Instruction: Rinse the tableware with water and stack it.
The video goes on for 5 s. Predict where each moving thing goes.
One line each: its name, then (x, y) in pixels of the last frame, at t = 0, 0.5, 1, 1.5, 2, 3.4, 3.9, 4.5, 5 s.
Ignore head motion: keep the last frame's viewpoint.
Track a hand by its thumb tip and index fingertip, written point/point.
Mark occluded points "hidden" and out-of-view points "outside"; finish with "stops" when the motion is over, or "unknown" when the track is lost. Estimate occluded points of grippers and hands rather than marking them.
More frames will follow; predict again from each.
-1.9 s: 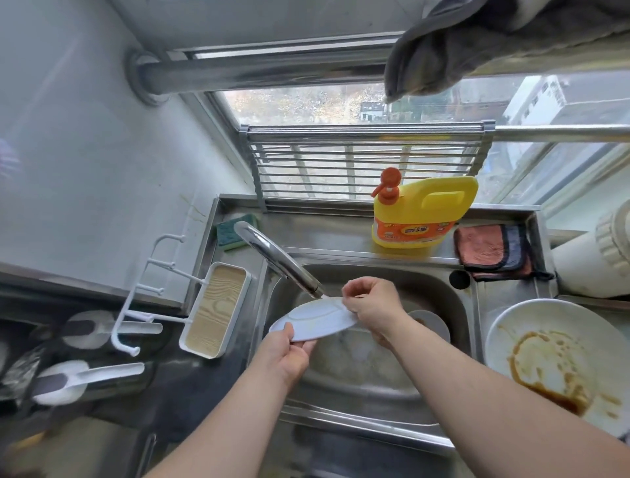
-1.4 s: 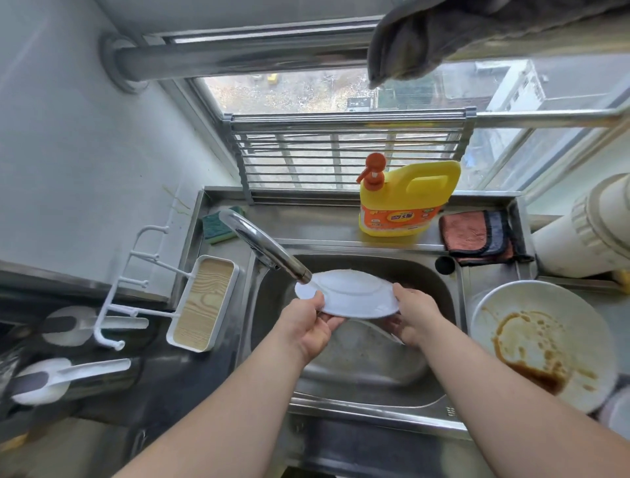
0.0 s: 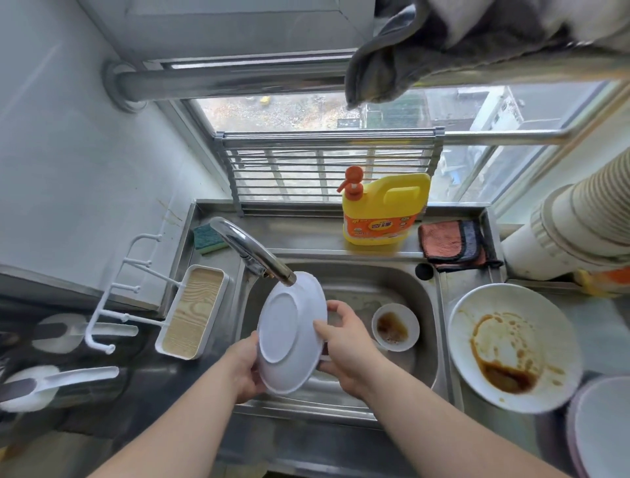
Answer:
white plate: (291, 333) (343, 331) (353, 315) (311, 308) (317, 330) (469, 355) outside outside outside
white plate with sauce stains: (514, 347) (514, 347) (514, 347) (514, 347) (514, 347) (514, 347) (514, 347) (503, 344) (389, 329)
left hand: (272, 328)/(282, 343) (287, 314)/(311, 336) (309, 294)/(318, 296) (271, 323)/(281, 323) (286, 330)/(294, 320) (414, 333)/(416, 346) (583, 403)/(570, 383) (444, 331)/(448, 332) (340, 308)/(347, 315)
right hand: (315, 323)/(316, 307) (385, 343)/(377, 330) (389, 346)/(388, 328) (348, 302)/(340, 286) (344, 306)/(359, 293) (580, 379)/(574, 347) outside (569, 362)/(581, 346) (465, 317)/(453, 327)

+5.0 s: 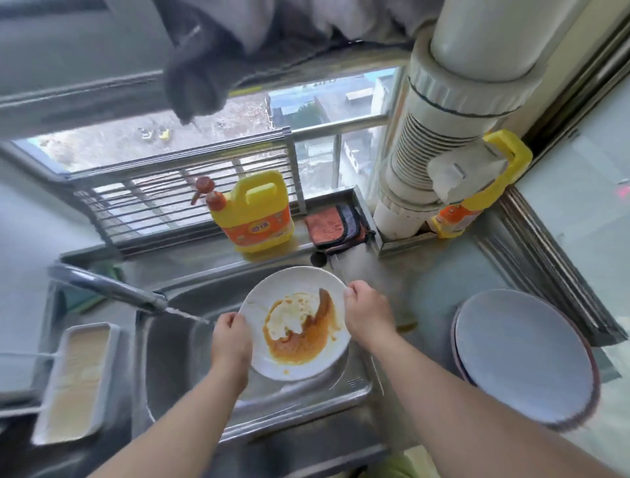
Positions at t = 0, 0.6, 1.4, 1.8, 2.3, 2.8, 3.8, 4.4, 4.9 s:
white plate with sauce stains: (294, 322) (202, 337) (263, 351) (198, 338) (222, 336) (256, 319) (188, 362) (234, 354) (183, 364)
left hand: (241, 318)/(250, 322) (154, 352)/(163, 349) (214, 326)/(222, 336) (147, 339)/(161, 326) (191, 364)/(202, 367) (203, 324)/(218, 324) (128, 331)/(133, 329) (167, 354)/(176, 353) (110, 360)/(117, 357)
right hand: (351, 287)/(345, 299) (256, 317)/(245, 307) (322, 372)/(307, 373) (254, 330)/(254, 330) (253, 295)/(254, 302) (305, 299)/(306, 303) (242, 349)/(231, 354) (288, 319)/(279, 329) (228, 337)/(222, 341)

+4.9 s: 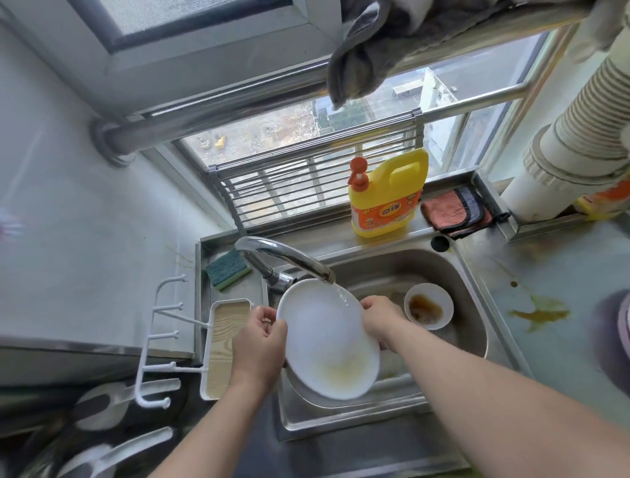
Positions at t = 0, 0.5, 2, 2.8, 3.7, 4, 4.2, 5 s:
white plate with sauce stains: (328, 338) (313, 319) (388, 337) (397, 300) (364, 271) (380, 266) (382, 271) (317, 312)
left hand: (279, 327)/(281, 325) (263, 327)/(266, 317) (329, 323)/(333, 328) (339, 309)/(346, 307) (308, 278)/(311, 275) (327, 281)/(327, 276) (328, 283)/(330, 283) (277, 289)/(280, 289)
right hand: (360, 317)/(354, 320) (355, 286)/(350, 284) (452, 324)/(446, 334) (434, 264)/(433, 261) (414, 250)/(412, 256) (429, 238)/(428, 243) (431, 239)/(429, 243) (360, 298)/(356, 304)

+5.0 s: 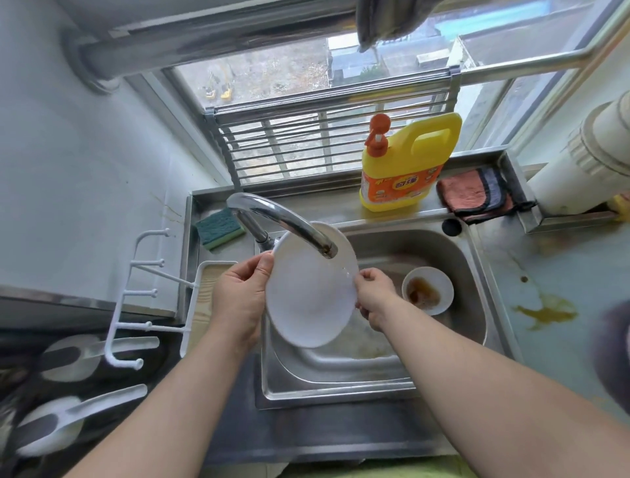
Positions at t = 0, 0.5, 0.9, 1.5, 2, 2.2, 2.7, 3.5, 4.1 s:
white plate with sauce stains: (311, 285) (352, 316) (383, 306) (381, 279) (312, 268) (306, 263) (315, 250) (328, 267) (368, 292)
left hand: (270, 256)/(274, 257) (293, 299)/(299, 301) (321, 309)/(335, 310) (323, 289)/(331, 275) (257, 263)/(259, 249) (249, 270)/(255, 257) (260, 263)/(260, 258) (271, 263)/(274, 260) (339, 330)/(339, 333)
right hand: (358, 275)/(353, 281) (399, 296)/(394, 300) (427, 272)/(428, 277) (429, 242)/(430, 248) (365, 245)/(363, 249) (359, 235)/(357, 240) (368, 216)/(367, 220) (380, 236)/(376, 238) (423, 261)/(420, 266)

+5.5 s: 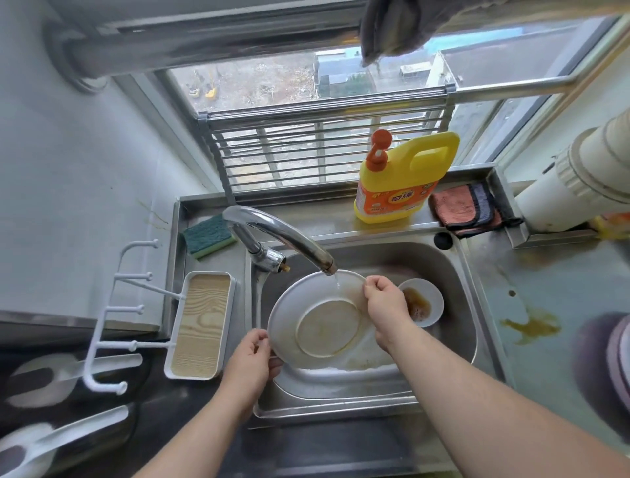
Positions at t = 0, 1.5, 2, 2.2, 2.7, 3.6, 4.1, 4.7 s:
white plate with sauce stains: (322, 319) (322, 322) (363, 339) (378, 335) (335, 324) (310, 297) (375, 283) (304, 313)
left hand: (266, 341)/(277, 344) (269, 328)/(279, 323) (306, 353)/(319, 342) (321, 345)/(329, 330) (286, 338)/(297, 322) (256, 320)/(269, 317) (316, 277)/(325, 273) (252, 312)/(260, 286)
right hand: (366, 286)/(364, 289) (375, 306)/(365, 305) (396, 315)/(394, 308) (418, 311)/(414, 304) (382, 298)/(374, 294) (353, 271)/(345, 264) (430, 276)/(428, 265) (361, 313)/(344, 298)

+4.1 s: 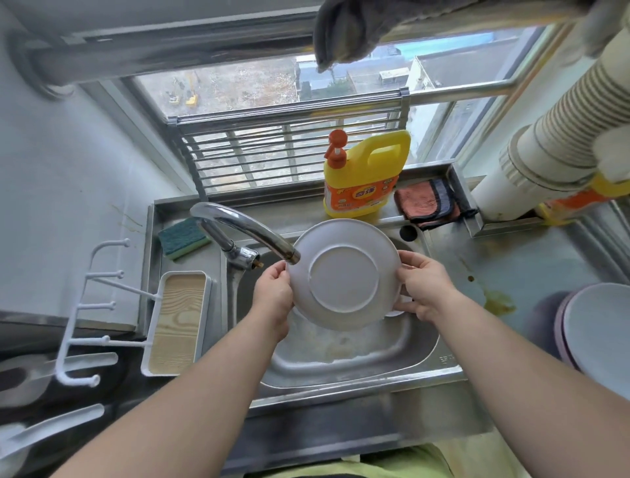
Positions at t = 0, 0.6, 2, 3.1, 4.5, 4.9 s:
white plate with sauce stains: (344, 274) (277, 306) (317, 282) (350, 312) (371, 316) (370, 327)
left hand: (287, 270)/(297, 267) (227, 306)/(234, 281) (281, 299)/(286, 304) (301, 326)/(303, 305) (339, 333)/(345, 342) (322, 322)/(333, 330)
right hand: (393, 265)/(391, 255) (332, 303)/(316, 290) (363, 259)/(366, 266) (408, 302)/(398, 306) (428, 284)/(421, 285) (443, 302)/(430, 305)

